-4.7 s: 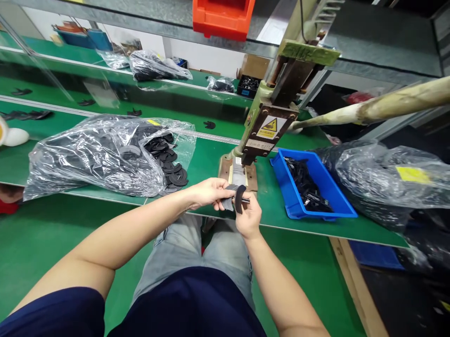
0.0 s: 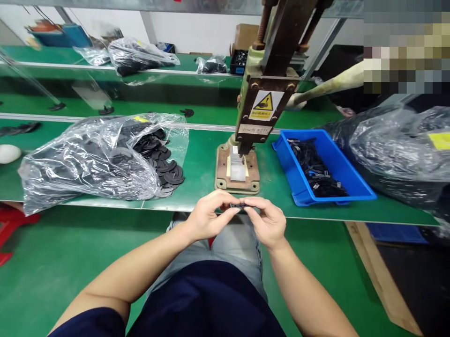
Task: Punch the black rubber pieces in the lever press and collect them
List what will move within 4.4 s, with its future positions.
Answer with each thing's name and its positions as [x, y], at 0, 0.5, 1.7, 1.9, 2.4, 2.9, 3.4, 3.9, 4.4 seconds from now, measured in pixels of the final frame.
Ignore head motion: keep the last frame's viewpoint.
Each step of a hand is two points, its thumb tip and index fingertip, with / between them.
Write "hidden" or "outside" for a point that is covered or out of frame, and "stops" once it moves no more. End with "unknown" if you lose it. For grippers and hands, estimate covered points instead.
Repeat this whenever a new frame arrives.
press lever handle: [355, 77] [355, 77] [308, 146] [307, 143] [310, 146] [314, 147] [315, 145] [310, 144] [309, 145]
curved black rubber piece: hidden hidden hidden hidden [204, 149] [236, 160] stops
curved black rubber piece: hidden hidden hidden hidden hidden hidden hidden [185, 181] [184, 169]
left hand: [237, 211]/[241, 204] [240, 212]/[234, 205] [192, 160]/[195, 157] [171, 169]/[168, 161] [205, 153]/[201, 154] [241, 157]/[229, 159] [244, 161]/[236, 158] [178, 187]/[187, 175] [182, 170]/[187, 168]
right hand: [247, 210]/[245, 202] [246, 212]/[238, 203] [304, 188]/[311, 195] [305, 191]/[310, 196] [305, 186]/[312, 196] [306, 188]/[311, 195] stops

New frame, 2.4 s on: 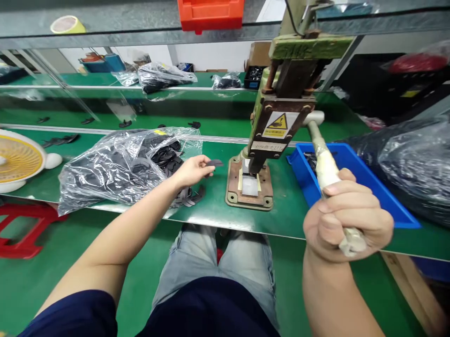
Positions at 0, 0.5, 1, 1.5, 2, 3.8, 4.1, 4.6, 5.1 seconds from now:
press lever handle: [327, 168] [334, 170] [338, 169] [328, 170] [325, 170] [434, 68] [446, 77] stops
thin black strip: hidden hidden hidden hidden hidden [247, 173] [244, 191] [250, 212] [249, 211]
curved black rubber piece: [214, 164] [246, 176] [247, 178] [248, 178] [248, 178] [243, 176] [230, 193] [233, 222] [238, 214]
curved black rubber piece: hidden hidden hidden [195, 193] [195, 181] [237, 175] [227, 192] [231, 209] [239, 215]
left hand: [216, 167]/[212, 167] [252, 171]/[239, 173] [255, 175]/[247, 172] [188, 199]/[197, 188] [193, 182]/[197, 180] [245, 170]/[237, 174] [237, 187]/[223, 191] [245, 207]/[230, 207] [244, 205]/[232, 212]
right hand: [322, 212]/[331, 223] [323, 214]/[330, 222] [327, 215]/[330, 222] [321, 219]/[328, 220] [323, 217]/[329, 221] [336, 159]/[348, 142] [250, 202]/[255, 187] [242, 213]/[241, 207] [248, 218]/[246, 211]

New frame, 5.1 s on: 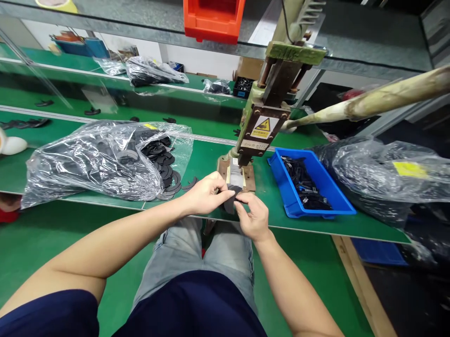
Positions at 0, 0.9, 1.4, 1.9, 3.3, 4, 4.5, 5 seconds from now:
thin black strip: hidden hidden hidden hidden [326, 195] [266, 206] stops
left hand: [234, 193]/[223, 199] [212, 188]/[207, 193] [210, 197]/[208, 200] stops
right hand: [237, 206]/[235, 199] [277, 150]/[276, 149] unknown

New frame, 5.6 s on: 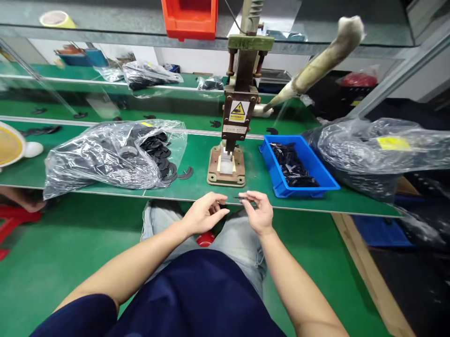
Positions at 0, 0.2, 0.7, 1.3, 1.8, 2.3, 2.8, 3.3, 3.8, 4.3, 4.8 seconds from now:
press lever handle: [313, 71] [313, 71] [313, 71] [314, 97] [275, 145] [276, 144] [274, 144] [274, 144] [274, 143] stops
thin black strip: [239, 198] [237, 204] [236, 190] [228, 155] hidden hidden hidden hidden hidden hidden hidden
curved black rubber piece: [186, 174] [186, 174] [186, 174] hidden hidden [189, 171] [204, 159] [224, 161] [224, 161] [226, 156] [226, 156]
left hand: [227, 212]/[228, 200] [232, 213]/[233, 200] [226, 191]/[230, 189] [221, 160]/[227, 160] [215, 155]/[222, 154] [190, 177]/[189, 168] [207, 165]/[200, 163] [227, 156]/[220, 156] [230, 158]/[223, 154] [206, 165]/[208, 164] [173, 180]/[174, 172]
right hand: [243, 202]/[248, 193] [241, 208]/[245, 198] [243, 198]/[245, 186] [352, 30]/[322, 54] [263, 168]/[267, 174] [264, 165]/[267, 172] [264, 166]/[266, 172] [264, 167]/[267, 173] [265, 165]/[267, 172] [263, 162]/[268, 170] [262, 163]/[268, 172]

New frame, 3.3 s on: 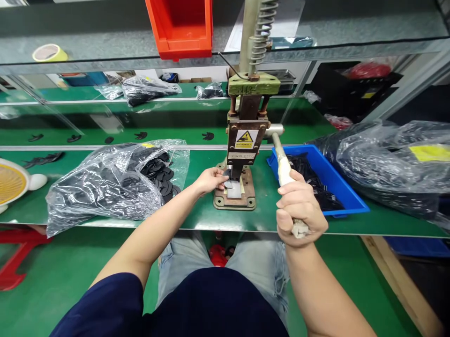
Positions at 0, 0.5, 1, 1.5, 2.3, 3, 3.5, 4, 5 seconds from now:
press lever handle: [285, 171] [285, 170] [279, 167] [279, 168] [280, 169] [282, 170] [281, 170] [280, 169] [335, 112]
curved black rubber piece: [229, 183] [228, 182] [230, 180] [230, 180] [230, 180] [230, 180] [230, 180] [230, 180] [223, 191]
curved black rubber piece: hidden hidden hidden hidden [179, 194] [205, 177] [222, 175] [223, 177] [213, 192]
left hand: [232, 177]/[224, 177] [235, 178]/[226, 174] [210, 192]/[211, 188] [175, 207]/[176, 198] [178, 203]/[179, 194] [214, 177]/[201, 178] [229, 176]/[222, 176] [230, 175]/[220, 175] [220, 187]/[211, 188]
right hand: [277, 208]/[281, 215] [278, 207]/[282, 215] [277, 204]/[282, 211] [274, 205]/[282, 211] [275, 206]/[282, 212] [276, 205]/[281, 212] [278, 207]/[281, 212] [278, 207]/[281, 213] [256, 185]/[265, 168]

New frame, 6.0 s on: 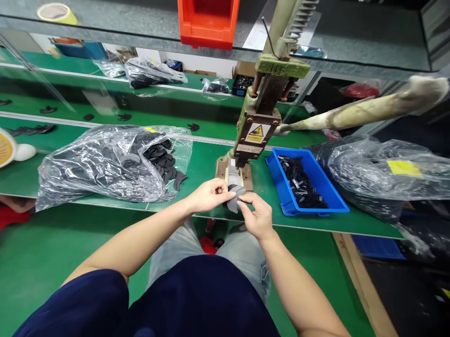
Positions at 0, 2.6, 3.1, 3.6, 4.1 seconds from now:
left hand: [236, 194]/[224, 196] [216, 185]/[213, 190] stops

